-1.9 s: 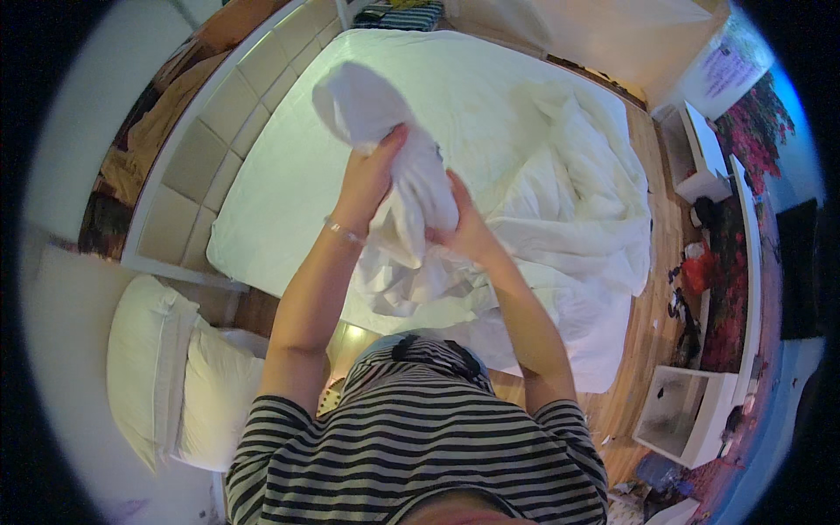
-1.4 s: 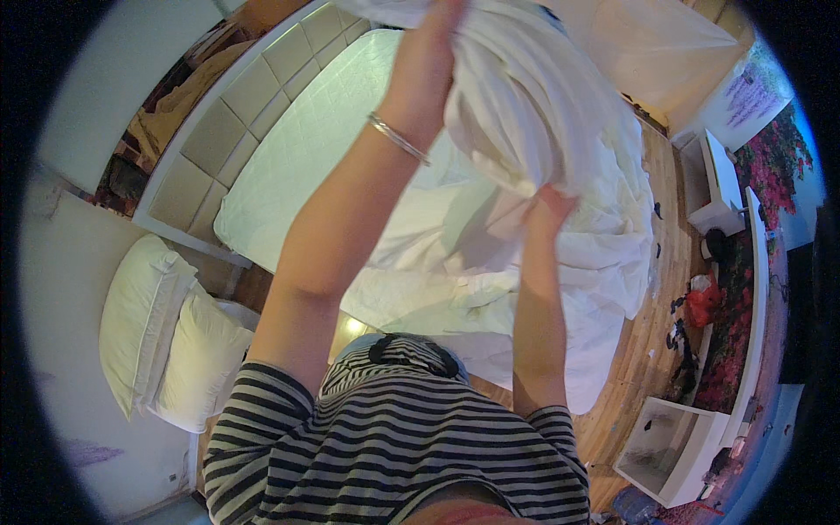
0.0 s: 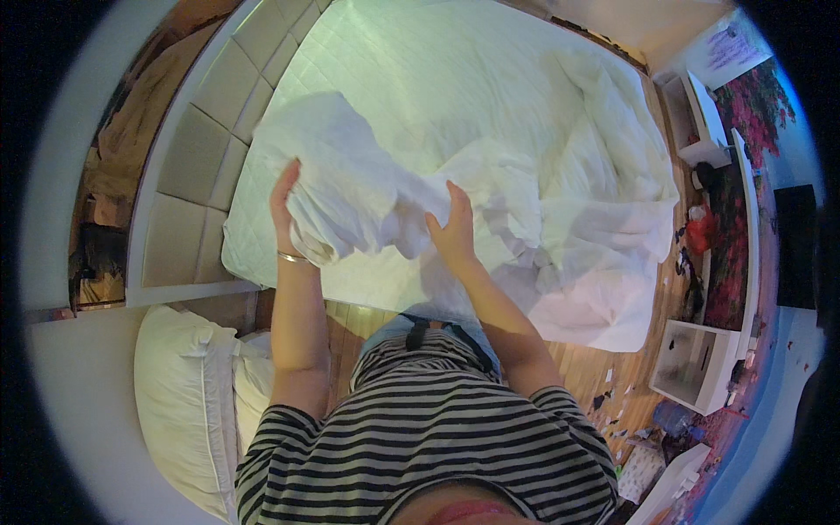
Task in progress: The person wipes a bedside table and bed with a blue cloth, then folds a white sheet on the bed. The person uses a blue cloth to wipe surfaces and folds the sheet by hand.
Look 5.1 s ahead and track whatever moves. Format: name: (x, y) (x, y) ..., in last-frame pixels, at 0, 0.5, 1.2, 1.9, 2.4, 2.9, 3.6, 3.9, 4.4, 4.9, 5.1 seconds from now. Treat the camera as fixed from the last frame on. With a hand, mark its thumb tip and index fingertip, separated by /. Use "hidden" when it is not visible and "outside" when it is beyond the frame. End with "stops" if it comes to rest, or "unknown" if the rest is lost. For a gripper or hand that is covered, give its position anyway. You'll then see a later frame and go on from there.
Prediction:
white bed sheet: (400, 203) (385, 200) (455, 225) (426, 201) (406, 221) (422, 215) (407, 223) (404, 230) (406, 231) (389, 247) (392, 247)
left hand: (290, 164)/(317, 150) (232, 188)/(256, 166) (388, 275)/(392, 258) (253, 166)/(256, 158) (219, 176)/(222, 175) (399, 244)/(401, 229) (390, 227)/(403, 234) (373, 212)/(379, 228) (299, 187)/(313, 186) (413, 232)/(410, 220) (356, 235)/(354, 224)
right hand: (429, 220)/(453, 185) (475, 170)/(475, 160) (406, 282)/(402, 261) (558, 148)/(567, 131) (411, 269)/(407, 257) (419, 245)/(424, 221) (431, 242)/(425, 229) (434, 237)/(427, 227) (444, 283)/(441, 273) (410, 233)/(397, 212) (432, 196)/(418, 186)

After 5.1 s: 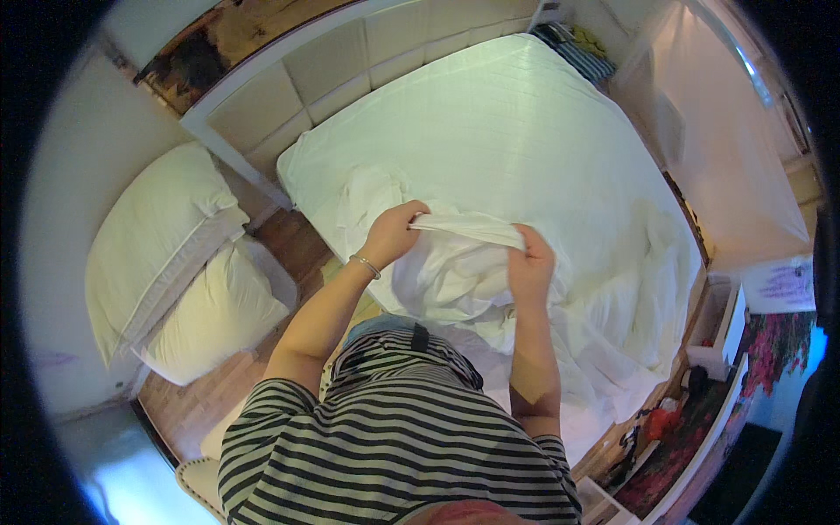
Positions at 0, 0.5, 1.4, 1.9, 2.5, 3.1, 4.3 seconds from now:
white bed sheet: (446, 256) (424, 245) (450, 260) (471, 257) (461, 243) (474, 262) (478, 258)
left hand: (421, 225)/(425, 216) (330, 167)/(340, 143) (432, 217)/(431, 213) (391, 208)/(388, 204) (399, 127)/(398, 127) (415, 145)/(426, 147) (393, 120)/(405, 109)
right hand: (510, 241)/(505, 226) (532, 227)/(540, 205) (535, 218)/(528, 204) (571, 223)/(571, 212) (560, 228)/(561, 216) (446, 264)/(449, 253) (483, 260)/(490, 250)

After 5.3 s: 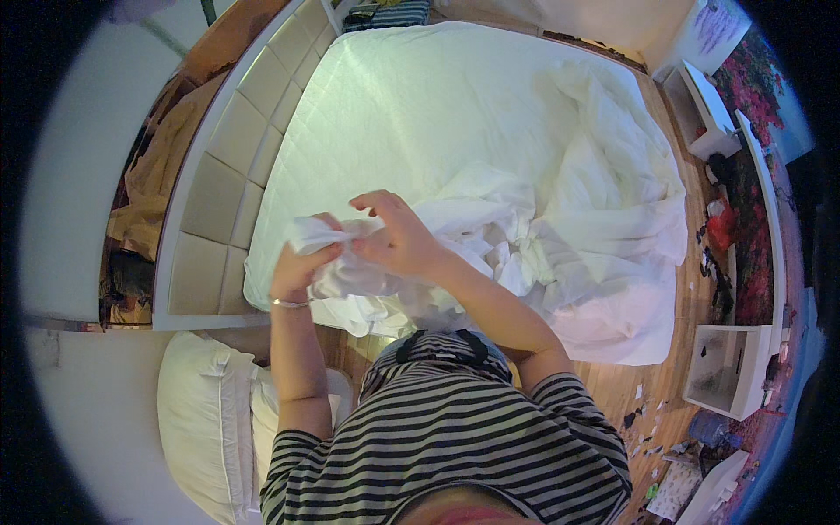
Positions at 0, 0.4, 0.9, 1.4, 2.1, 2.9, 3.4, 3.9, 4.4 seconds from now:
white bed sheet: (427, 243) (398, 250) (390, 243) (404, 202) (404, 222) (395, 242) (423, 244) (391, 253) (380, 257)
left hand: (339, 250)/(336, 235) (244, 251)/(244, 234) (298, 186)/(308, 177) (320, 159)/(335, 141) (346, 186)/(356, 175) (354, 213)/(355, 204) (408, 242)/(400, 217) (327, 227)/(328, 217) (330, 240)/(338, 230)
right hand: (357, 244)/(350, 209) (417, 253)/(410, 226) (395, 265)/(406, 232) (420, 199)/(424, 172) (442, 223)/(443, 202) (404, 202)/(407, 171) (361, 194)/(362, 194) (416, 230)/(412, 200) (394, 247)/(398, 222)

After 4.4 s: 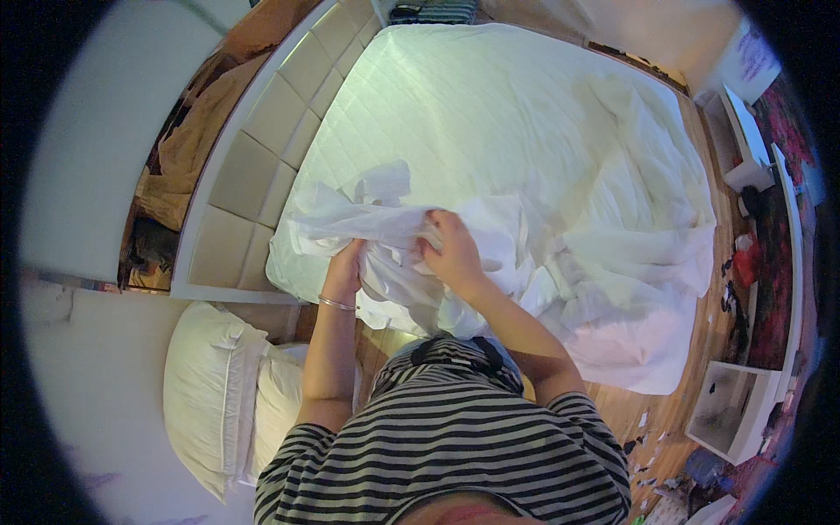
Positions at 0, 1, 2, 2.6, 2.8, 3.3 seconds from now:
white bed sheet: (407, 249) (411, 241) (428, 241) (424, 224) (418, 242) (410, 206)
left hand: (359, 227)/(369, 218) (382, 230)/(385, 218) (383, 209)/(379, 192) (386, 216)/(381, 204) (390, 219)/(394, 195) (360, 156)/(369, 147)
right hand: (422, 241)/(429, 217) (429, 225)/(432, 205) (362, 212)/(360, 177) (492, 149)/(491, 145) (383, 158)/(377, 161) (457, 209)/(471, 194)

